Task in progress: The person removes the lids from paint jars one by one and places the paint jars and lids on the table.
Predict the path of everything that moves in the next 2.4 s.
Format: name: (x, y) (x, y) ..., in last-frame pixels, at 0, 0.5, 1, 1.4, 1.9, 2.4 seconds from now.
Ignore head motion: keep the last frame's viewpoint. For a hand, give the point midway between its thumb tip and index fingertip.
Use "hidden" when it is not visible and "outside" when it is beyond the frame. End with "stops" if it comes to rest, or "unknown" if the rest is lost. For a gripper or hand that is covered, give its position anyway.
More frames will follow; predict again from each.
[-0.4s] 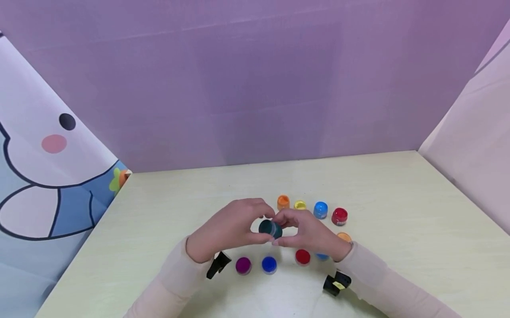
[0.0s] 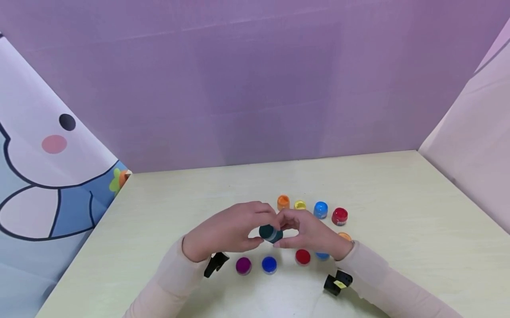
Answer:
dark green paint jar: (275, 235) (276, 232) (275, 234) (275, 235) (274, 232) (277, 223)
dark green jar lid: (267, 231) (267, 228) (267, 229) (266, 231) (265, 222) (252, 213)
left hand: (269, 237) (271, 232) (270, 233) (267, 236) (264, 224) (254, 216)
right hand: (272, 236) (271, 236) (271, 235) (271, 236) (270, 234) (275, 226)

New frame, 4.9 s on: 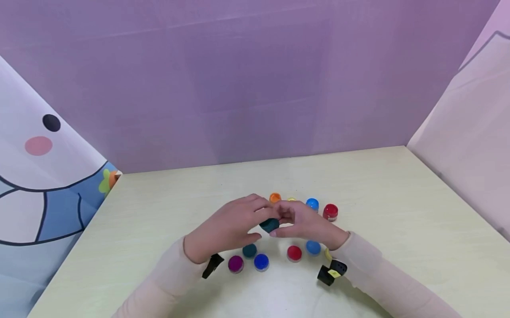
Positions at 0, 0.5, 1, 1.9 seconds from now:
dark green paint jar: (270, 224) (269, 231) (259, 218) (251, 206)
left hand: (267, 229) (268, 234) (260, 222) (249, 209)
right hand: (267, 226) (267, 231) (269, 224) (301, 217)

